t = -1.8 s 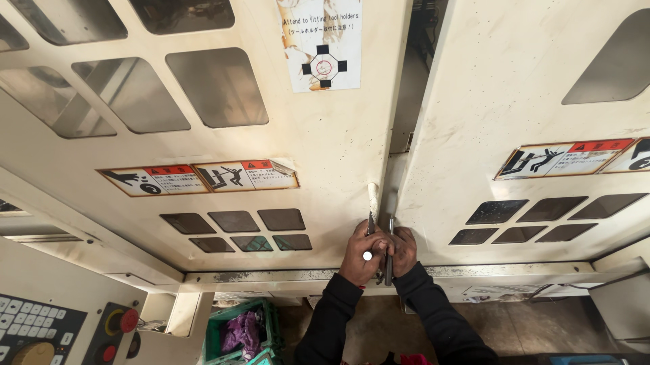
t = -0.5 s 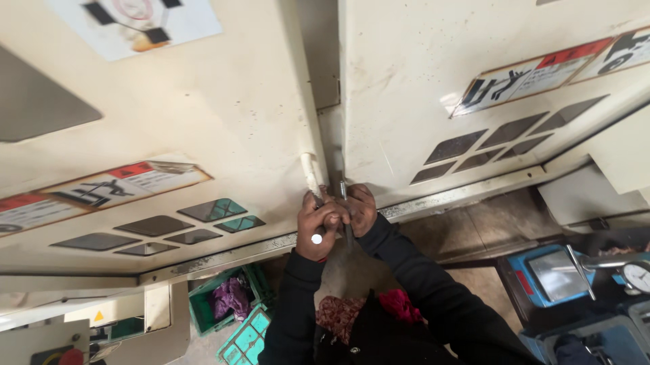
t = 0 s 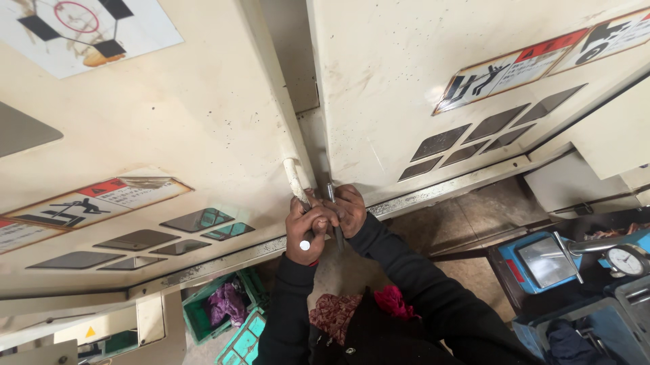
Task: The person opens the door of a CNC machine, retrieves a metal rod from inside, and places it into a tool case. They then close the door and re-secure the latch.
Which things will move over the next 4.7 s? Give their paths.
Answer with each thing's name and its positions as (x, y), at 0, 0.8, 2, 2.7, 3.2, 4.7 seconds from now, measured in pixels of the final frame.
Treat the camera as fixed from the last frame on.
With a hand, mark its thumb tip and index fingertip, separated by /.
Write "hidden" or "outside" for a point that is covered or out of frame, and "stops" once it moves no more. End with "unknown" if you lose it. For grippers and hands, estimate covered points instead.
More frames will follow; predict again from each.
steel rod with flat round end: (307, 241) (308, 235) (307, 230) stops

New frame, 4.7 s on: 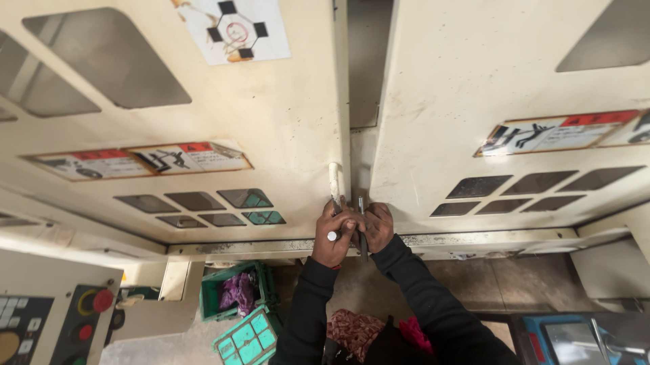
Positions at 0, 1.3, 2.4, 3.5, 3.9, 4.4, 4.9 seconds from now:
left hand: (355, 218)/(360, 225) (351, 213)/(357, 222) (351, 208)/(357, 219) stops

